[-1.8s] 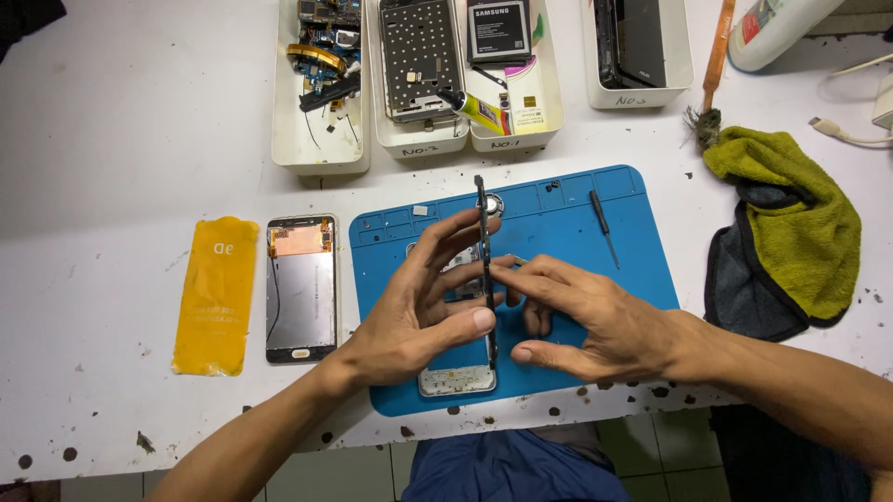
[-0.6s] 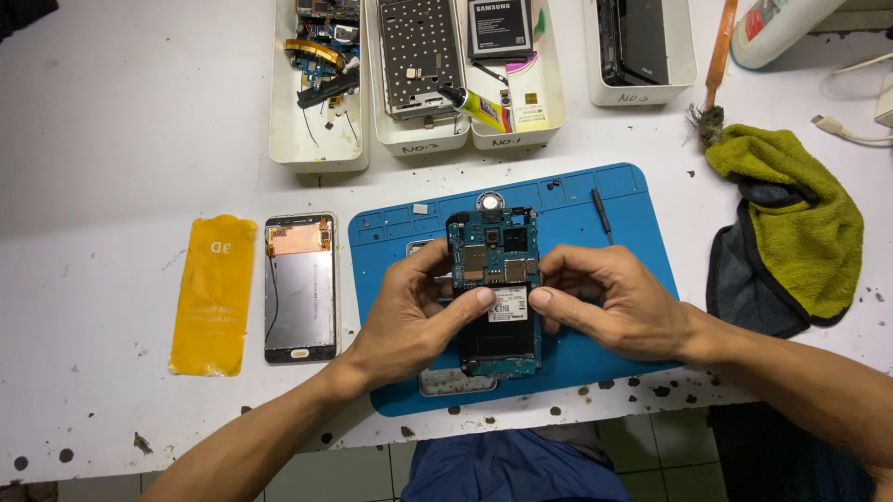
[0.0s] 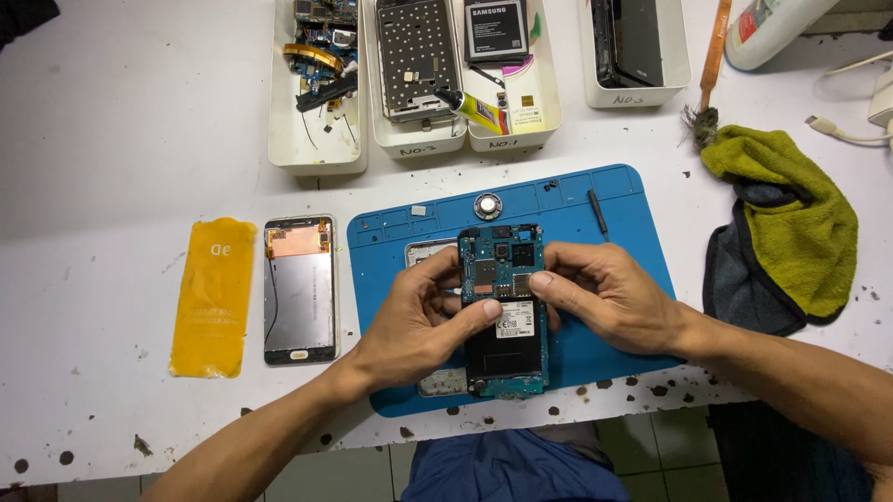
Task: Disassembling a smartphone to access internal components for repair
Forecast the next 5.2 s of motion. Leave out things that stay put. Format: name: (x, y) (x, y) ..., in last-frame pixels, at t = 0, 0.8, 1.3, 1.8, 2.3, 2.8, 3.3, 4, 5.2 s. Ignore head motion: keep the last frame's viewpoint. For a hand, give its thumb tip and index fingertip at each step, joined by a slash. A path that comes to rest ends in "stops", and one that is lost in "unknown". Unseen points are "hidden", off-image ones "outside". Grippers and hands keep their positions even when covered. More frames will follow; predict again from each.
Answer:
phone motherboard assembly: (502, 310) (450, 259) (466, 274) (488, 283) (490, 282) (482, 276) (482, 276) (481, 276) (495, 260)
metal pry tool: hidden (582, 282) (592, 274) (600, 274) stops
left hand: (500, 303)/(503, 276) (426, 241)/(411, 179) (441, 249)/(430, 194) (469, 281)/(456, 196) (460, 283)/(458, 195) (463, 277)/(453, 183) (465, 280)/(457, 185) (459, 281)/(452, 187) (473, 294)/(484, 236)
right hand: (535, 275)/(536, 306) (556, 289)/(548, 263) (567, 258)/(561, 236) (531, 307)/(515, 308) (530, 311)/(514, 314) (524, 348)/(508, 297) (530, 352)/(516, 325) (561, 265)/(547, 263) (523, 310)/(507, 323)

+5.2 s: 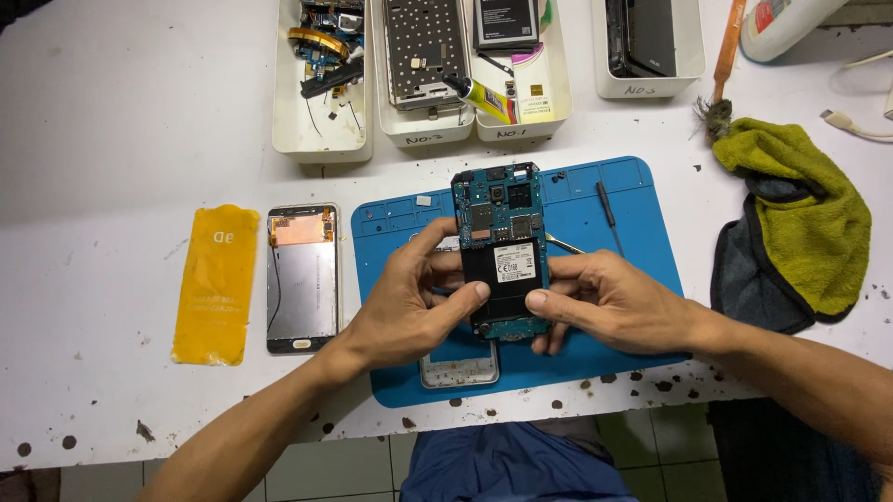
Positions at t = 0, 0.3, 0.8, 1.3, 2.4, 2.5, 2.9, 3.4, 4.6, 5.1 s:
phone motherboard assembly: (501, 252) (503, 253) (502, 251) (501, 254) (532, 264) (544, 246) (553, 229) (521, 276) (535, 285) (525, 291)
left hand: (479, 286)/(490, 228) (481, 288)/(492, 230) (481, 285)/(490, 227) (482, 288)/(492, 240) (460, 253)/(481, 217) (430, 216)/(449, 207) (414, 195)/(432, 211) (432, 290)/(435, 230) (424, 271)/(422, 226) (422, 270)/(419, 224)
right hand: (528, 303)/(513, 316) (528, 305)/(509, 311) (528, 304)/(510, 312) (528, 309)/(515, 315) (538, 287)/(526, 292) (551, 269)/(540, 266) (557, 248)/(539, 236) (536, 307)/(586, 306) (561, 305)/(542, 254) (543, 331)/(543, 206)

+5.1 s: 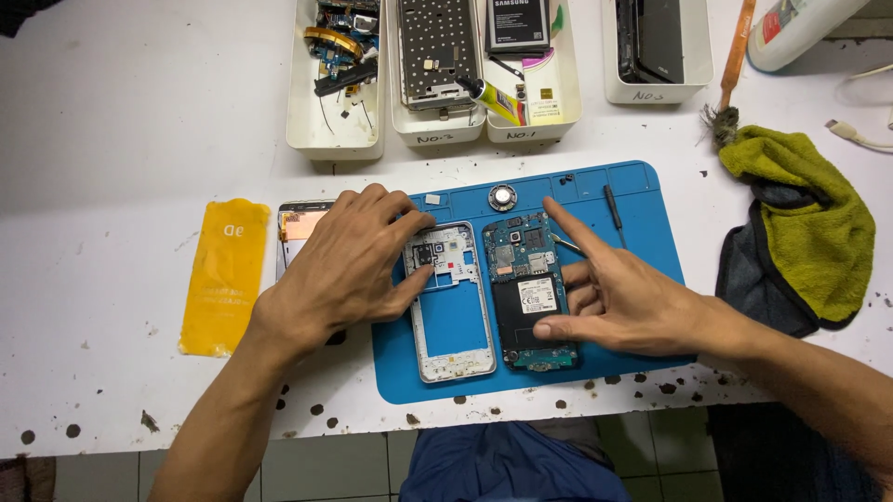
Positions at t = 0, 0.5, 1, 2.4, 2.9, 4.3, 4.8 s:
phone motherboard assembly: (532, 291) (519, 292) (509, 291) (515, 298) stops
white phone midframe: (449, 303) (444, 305) (438, 304) (445, 307) (488, 316) (509, 304) (509, 303)
left hand: (430, 267)/(429, 222) (426, 277)/(425, 224) (423, 277)/(422, 223) (434, 258)/(457, 213) (457, 256)/(481, 216) (459, 259)/(476, 235) (461, 258)/(478, 236)
right hand: (549, 331)/(552, 208) (557, 387)/(535, 211) (540, 382)/(531, 225) (537, 267)/(522, 231) (513, 256)/(492, 218) (541, 247)/(519, 215) (538, 244)/(515, 211)

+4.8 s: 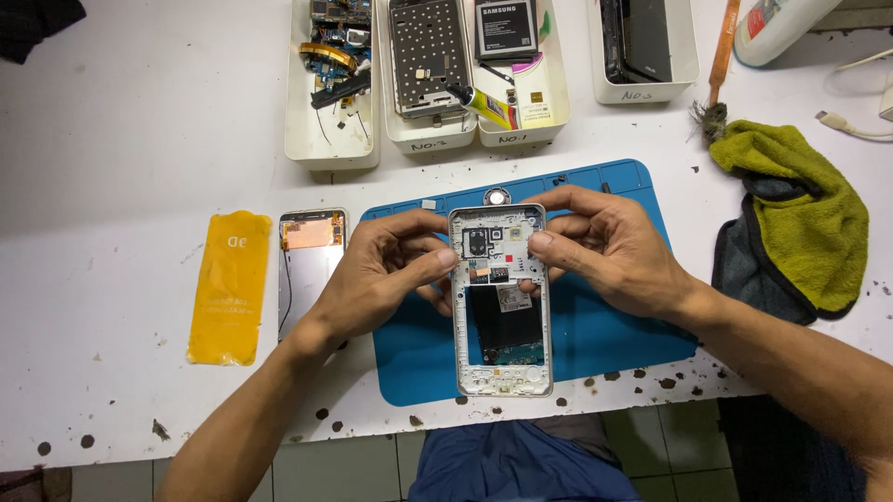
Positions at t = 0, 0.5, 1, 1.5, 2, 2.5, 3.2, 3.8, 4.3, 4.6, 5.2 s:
white phone midframe: (501, 300) (503, 299) (503, 295) (500, 292) (505, 303) (472, 363) (496, 317) (505, 287) stops
left hand: (455, 258)/(472, 237) (454, 252)/(475, 232) (437, 225)/(460, 225) (445, 241)/(471, 225) (454, 245)/(476, 231) (499, 291)/(521, 287) (450, 251)/(483, 264) (450, 239)/(475, 241) (449, 237)/(460, 202) stops
right hand: (530, 242)/(508, 212) (543, 231)/(522, 195) (544, 229)/(523, 193) (536, 233)/(513, 188) (547, 256)/(514, 190) (507, 282)/(495, 259) (536, 231)/(520, 220) (542, 224)/(517, 197) (547, 218)/(520, 195) stops

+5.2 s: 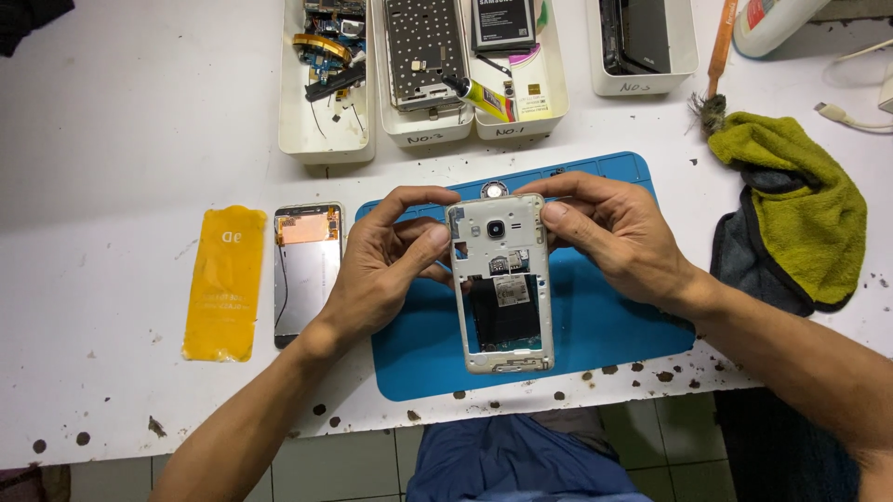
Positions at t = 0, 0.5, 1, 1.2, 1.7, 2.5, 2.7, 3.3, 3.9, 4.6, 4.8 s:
white phone midframe: (501, 283) (499, 278) (498, 283) (496, 283) (497, 281) (490, 293) (489, 296) (495, 291) (494, 288) (494, 285) (503, 303)
left hand: (442, 232)/(455, 195) (433, 217)/(439, 186) (445, 232)/(461, 193) (444, 229)/(457, 191) (444, 230)/(457, 192) (461, 252)/(451, 222) (459, 253)/(452, 225) (392, 180)/(418, 223) (426, 217)/(444, 202) (438, 228)/(450, 213) (449, 240)/(456, 225)
right hand: (550, 205)/(519, 189) (549, 202)/(520, 183) (547, 207)/(519, 189) (545, 207)/(516, 187) (546, 209)/(523, 178) (536, 233)/(516, 208) (535, 230)/(516, 206) (540, 224)/(521, 197) (543, 219)/(524, 193) (542, 220)/(523, 192) (534, 234)/(512, 201)

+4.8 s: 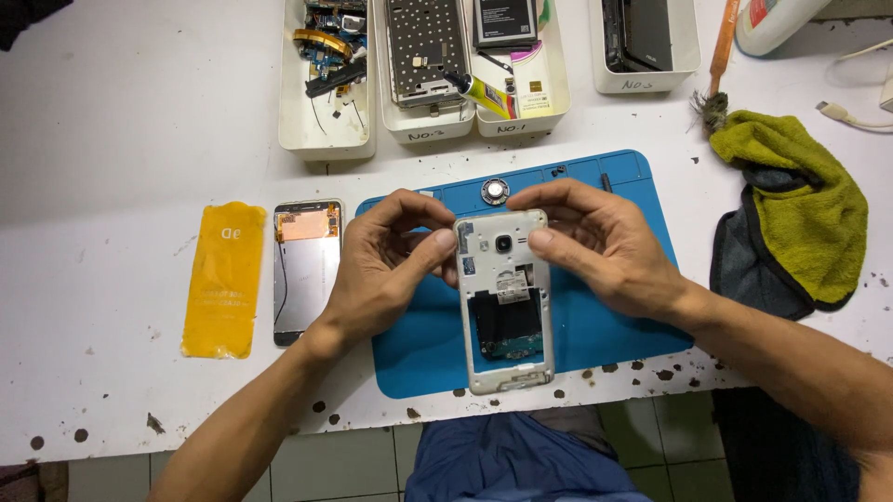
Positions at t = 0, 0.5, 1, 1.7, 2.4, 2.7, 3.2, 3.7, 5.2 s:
white phone midframe: (504, 300) (514, 308) (507, 298) (502, 267) (531, 231) (520, 251) (506, 280) (502, 286) (491, 286)
left hand: (449, 237)/(457, 222) (462, 246)/(468, 231) (456, 236)/(461, 216) (449, 230)/(455, 189) (484, 291)/(496, 238) (486, 293)/(496, 261) (465, 260)/(478, 265) (457, 256)/(463, 201) (519, 342)/(462, 183)
right hand: (535, 231)/(513, 198) (526, 254)/(507, 211) (532, 239)/(512, 203) (548, 206)/(531, 165) (579, 161)/(561, 120) (560, 180)/(539, 144) (543, 211)/(520, 172) (541, 220)/(522, 178) (534, 250)/(529, 220)

